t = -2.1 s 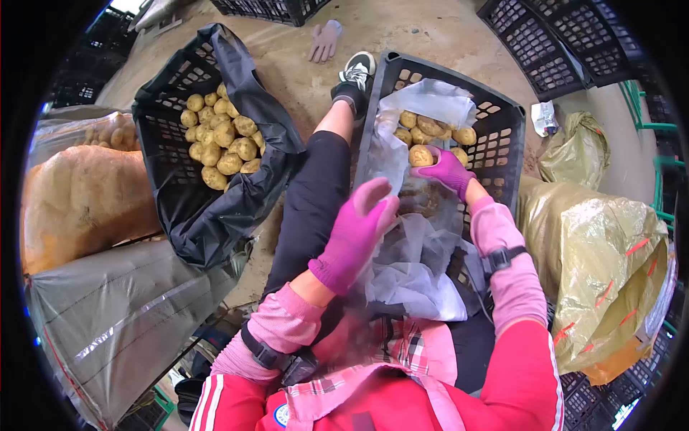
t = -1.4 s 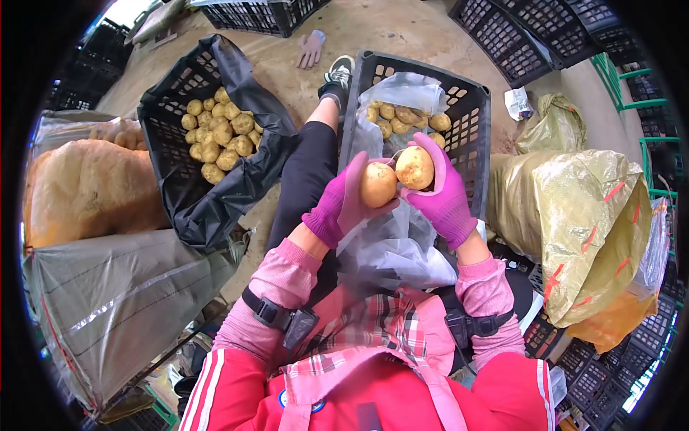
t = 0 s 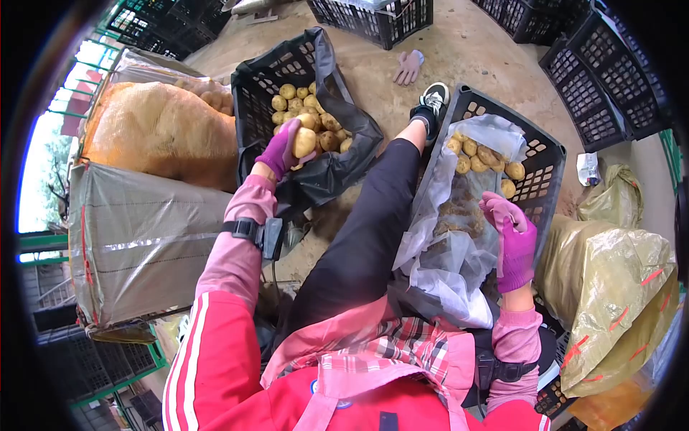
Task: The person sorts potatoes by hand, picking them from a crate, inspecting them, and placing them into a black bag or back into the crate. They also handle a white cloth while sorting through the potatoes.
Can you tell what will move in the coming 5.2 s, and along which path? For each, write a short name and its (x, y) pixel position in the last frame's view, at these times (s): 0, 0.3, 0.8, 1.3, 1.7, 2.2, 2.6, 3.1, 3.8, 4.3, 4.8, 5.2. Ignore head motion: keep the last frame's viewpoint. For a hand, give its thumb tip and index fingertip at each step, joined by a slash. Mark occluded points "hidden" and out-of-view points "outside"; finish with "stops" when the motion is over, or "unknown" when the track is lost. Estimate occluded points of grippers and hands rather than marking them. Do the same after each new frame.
brown-patched potato: hidden hidden hidden hidden (491, 189) (466, 220) (462, 200) (461, 203) (459, 206) hidden hidden hidden
round tan potato: hidden hidden hidden hidden (524, 188) (509, 229) (492, 229) (483, 239) (474, 230) hidden hidden hidden
left hand: (312, 150)/(303, 116) (364, 120)/(351, 99) (377, 153)/(379, 145) (374, 158)/(381, 147) (437, 179)/(435, 154) (471, 249)/(463, 186) (472, 230)/(483, 205) (466, 254)/(487, 213) (461, 221)/(456, 188) (316, 134)/(304, 125) (439, 171)/(438, 151) (445, 175)/(444, 158)
right hand: (503, 209)/(489, 203) (459, 222)/(454, 221) (448, 152)/(461, 148) (447, 150)/(457, 155) (551, 189)/(504, 174) (499, 254)/(512, 198) (474, 252)/(500, 201) (489, 236)/(493, 205) (508, 231)/(501, 202) (507, 196)/(507, 184) (446, 178)/(456, 167) (469, 171)/(472, 165)

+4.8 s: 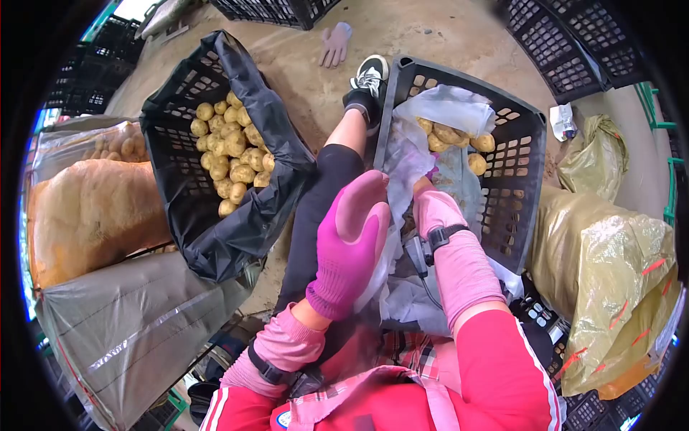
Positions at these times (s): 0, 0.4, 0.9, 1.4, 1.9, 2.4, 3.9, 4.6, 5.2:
white cloth: (415, 221) (415, 221) (415, 221) (415, 221) (415, 221) (415, 221) (415, 221) (415, 221) (435, 240)
golden brown potato: hidden hidden hidden hidden hidden hidden (457, 266) (439, 234) hidden
left hand: (383, 208)/(378, 176) (392, 211)/(389, 180) (425, 238)/(430, 204) (411, 217)/(426, 191) (277, 183)/(264, 146) (413, 197)/(413, 173) (460, 241)/(469, 257) (428, 210)/(453, 196) (360, 251)/(362, 210)
right hand: (403, 168)/(412, 152) (428, 158)/(430, 147) (447, 260)/(450, 203) (463, 249)/(457, 214) (438, 191)/(448, 172) (445, 132)/(456, 130) (468, 244)/(470, 225) (476, 230)/(496, 198) (473, 213)/(469, 200)

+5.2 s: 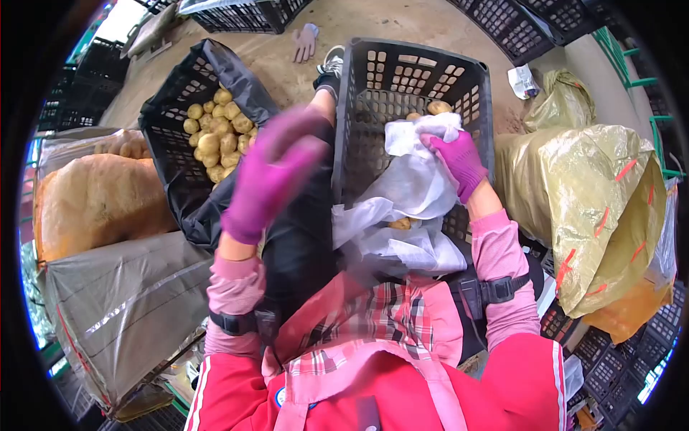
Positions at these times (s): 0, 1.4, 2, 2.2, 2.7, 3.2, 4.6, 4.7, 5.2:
white cloth: (409, 194) (400, 191) (383, 170) (393, 184) (380, 190) (377, 169) (394, 180) (417, 203) (417, 203)
oblong potato: hidden (392, 137) (374, 123) (388, 127) (223, 96) hidden hidden hidden hidden
pale yellow potato: hidden hidden (429, 130) (417, 129) (264, 62) hidden hidden hidden hidden
smooth yellow potato: hidden hidden hidden hidden hidden hidden (417, 187) (422, 186) (399, 169)
left hand: (316, 144)/(315, 117) (401, 130)/(390, 117) (348, 106)/(372, 114) (364, 112)/(374, 121) (365, 124)/(371, 125) (347, 114)/(344, 106) (388, 132)/(368, 108) (383, 144)/(370, 113) (411, 176)/(404, 160)
right hand: (423, 139)/(419, 131) (420, 136)/(419, 139) (431, 120)/(420, 129) (437, 120)/(403, 108) (289, 35)/(260, 57) (423, 186)/(425, 175) (417, 201)/(424, 173) (423, 197)/(431, 167) (435, 175)/(435, 153)

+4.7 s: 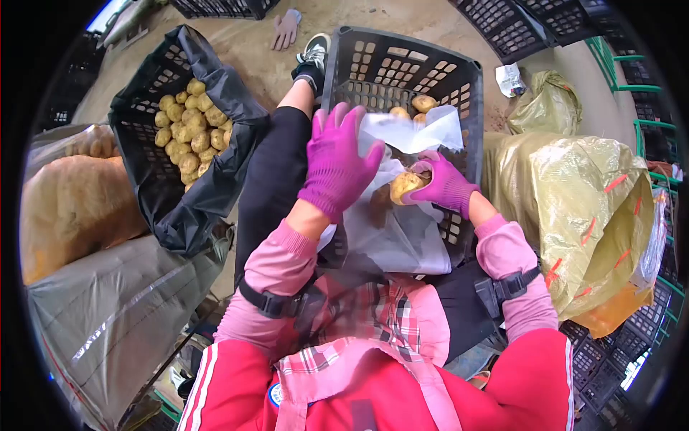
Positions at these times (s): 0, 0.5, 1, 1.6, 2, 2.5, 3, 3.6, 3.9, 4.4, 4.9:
white cloth: (398, 199) (398, 199) (398, 199) (398, 199) (398, 199) (398, 199) (398, 199) (407, 197) (385, 211) (375, 196) (375, 196)
smooth yellow potato: (406, 187) (386, 174) (359, 155) (363, 166) (153, 175) hidden hidden hidden hidden hidden hidden
large mottled potato: (423, 177) (430, 183) (419, 170) (402, 180) (202, 132) hidden hidden hidden hidden hidden hidden
round yellow potato: hidden (388, 233) (388, 233) (388, 233) (388, 233) (373, 220) (382, 219) (400, 194) (349, 157) (313, 100) (298, 107)
left hand: (369, 148)/(357, 113) (399, 182)/(390, 163) (375, 160)/(385, 148) (386, 182)/(382, 153) (213, 147)/(183, 135) (286, 128)/(304, 112) (377, 179)/(386, 183) (383, 180)/(384, 169) (329, 139)/(347, 135) (310, 139)/(329, 137) (299, 136)/(330, 142)
right hand: (407, 200)/(414, 167) (425, 182)/(423, 157) (453, 177)/(433, 135) (430, 157)/(410, 154) (383, 209)/(379, 204) (382, 231)/(375, 217) (394, 230)/(381, 166) (402, 158)/(395, 148) (378, 201)/(381, 189) (386, 122)/(408, 112) (393, 140)/(406, 123)

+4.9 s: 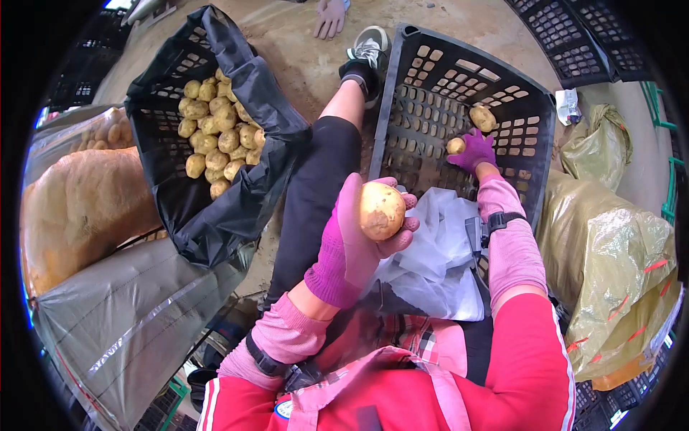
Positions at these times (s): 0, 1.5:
left hand: (353, 174)/(390, 183) (433, 244)/(441, 221)
right hand: (447, 159)/(463, 141) (468, 122)/(483, 107)

